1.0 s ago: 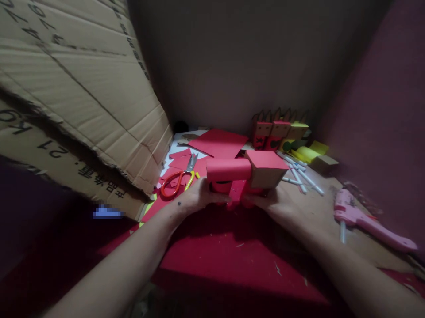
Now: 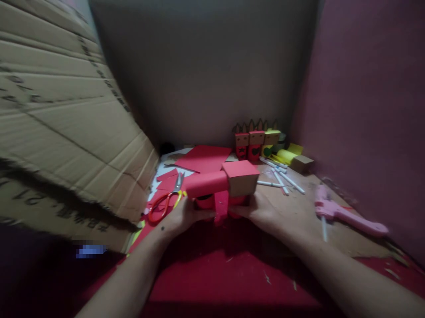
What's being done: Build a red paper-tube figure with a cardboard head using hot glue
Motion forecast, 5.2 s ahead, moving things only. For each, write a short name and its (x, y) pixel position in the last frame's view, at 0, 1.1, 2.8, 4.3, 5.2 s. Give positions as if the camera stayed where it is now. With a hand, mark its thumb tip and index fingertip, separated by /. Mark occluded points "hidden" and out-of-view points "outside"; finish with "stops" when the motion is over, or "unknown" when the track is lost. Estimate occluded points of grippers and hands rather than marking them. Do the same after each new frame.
red tube figure with cardboard box head: (227, 182) (243, 165) (232, 180) (210, 193) (209, 194)
red paper-covered cardboard tube: (203, 202) (203, 196) (208, 204) (211, 205) (211, 205)
left hand: (216, 214)/(209, 210) (215, 211)/(209, 198) (218, 217)/(214, 202) (220, 212)/(214, 207) (220, 216)/(218, 209)
right hand: (230, 208)/(229, 194) (237, 196)/(233, 193) (230, 193)/(218, 164) (223, 199)/(198, 177) (219, 201)/(197, 178)

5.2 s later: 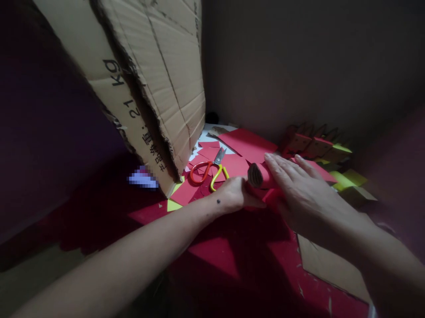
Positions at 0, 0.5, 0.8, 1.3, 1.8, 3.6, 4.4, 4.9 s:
red tube figure with cardboard box head: (271, 180) (275, 179) (279, 178) (307, 180) (339, 184) (361, 177) (329, 151) (300, 148)
red paper-covered cardboard tube: (256, 192) (255, 191) (256, 191) hidden hidden (255, 189) (254, 183) (254, 184)

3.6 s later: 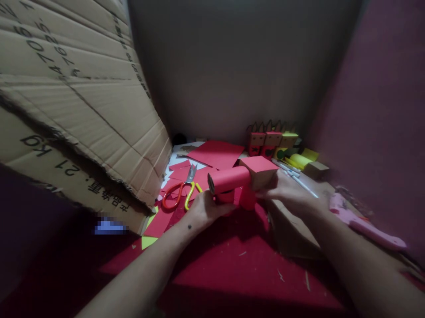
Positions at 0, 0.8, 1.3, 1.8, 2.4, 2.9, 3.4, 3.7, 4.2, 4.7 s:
red tube figure with cardboard box head: (248, 177) (246, 155) (239, 153) (240, 185) stops
red paper-covered cardboard tube: (224, 197) (222, 192) (223, 193) (223, 192) (234, 197) (275, 199) (277, 183) (287, 179) (289, 178) (290, 178)
scissors with red and yellow handles: (185, 189) (185, 189) (185, 189) (185, 189) (185, 189) (185, 189) (189, 187) (188, 186) (178, 167) (202, 181)
left hand: (235, 206)/(227, 200) (233, 204)/(226, 198) (232, 204)/(225, 197) (232, 204)/(226, 194) (246, 211)/(240, 193) (279, 217)/(277, 197) (189, 190)/(182, 183) (188, 192)/(183, 185) (180, 176)/(174, 167) unknown
right hand: (254, 189)/(250, 163) (243, 175)/(248, 169) (238, 173)/(242, 165) (253, 172)/(253, 164) (242, 214)/(234, 195) (267, 212)/(263, 188) (265, 193)/(265, 183) (273, 188)/(276, 175) (275, 188)/(280, 174) (278, 182)/(287, 168)

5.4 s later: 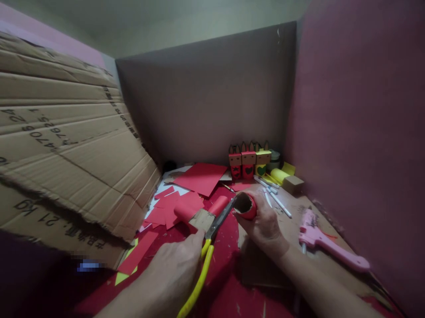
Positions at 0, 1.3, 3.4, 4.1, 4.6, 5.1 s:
red paper-covered cardboard tube: (245, 207) (246, 208) (259, 234) (253, 228) (252, 233) (249, 237)
scissors with red and yellow handles: (209, 238) (208, 241) (204, 251) (195, 240) (200, 250) (203, 253)
left hand: (203, 256)/(214, 224) (207, 257)/(214, 229) (193, 260)/(214, 238) (198, 252)/(214, 221) (192, 261)/(207, 234) (193, 262)/(211, 230)
right hand: (239, 211)/(242, 197) (238, 212)/(242, 199) (265, 226)/(246, 233) (260, 224)/(238, 223) (260, 229)/(238, 223) (256, 234)/(232, 234)

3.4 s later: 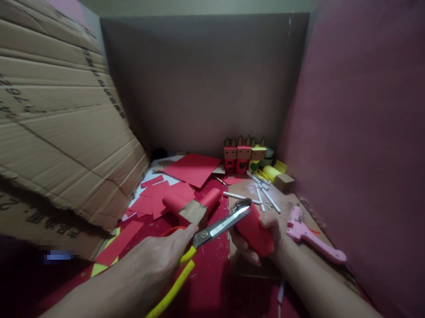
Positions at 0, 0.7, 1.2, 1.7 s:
red paper-covered cardboard tube: (253, 228) (247, 222) (246, 227) (244, 231)
scissors with red and yellow handles: (195, 244) (187, 233) (192, 243) (194, 245)
left hand: (183, 253)/(206, 231) (189, 245)/(208, 214) (181, 254)/(199, 226) (183, 255)/(203, 222)
right hand: (259, 221)/(240, 226) (255, 218)/(232, 216) (255, 223)/(233, 216) (252, 228)/(226, 227)

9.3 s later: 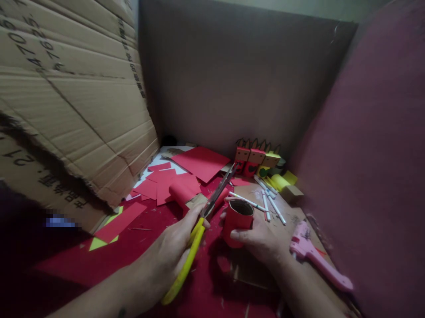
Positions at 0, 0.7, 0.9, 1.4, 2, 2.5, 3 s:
red paper-covered cardboard tube: (238, 223) (233, 213) (238, 214) (233, 211) (242, 227) (245, 230) (242, 231)
scissors with red and yellow handles: (202, 219) (218, 196) (219, 196) (208, 189) (207, 207) (187, 231) (189, 233)
left hand: (206, 213)/(211, 225) (235, 224)/(225, 186) (236, 224)/(224, 188) (234, 212)/(219, 195) (218, 215)/(220, 204) (176, 241)/(195, 222) (176, 240)/(192, 230)
right hand: (231, 237)/(228, 214) (224, 235)/(228, 204) (223, 233)/(232, 204) (228, 228)/(230, 194) (244, 235)/(229, 211) (251, 239)/(234, 218) (246, 242)/(229, 218)

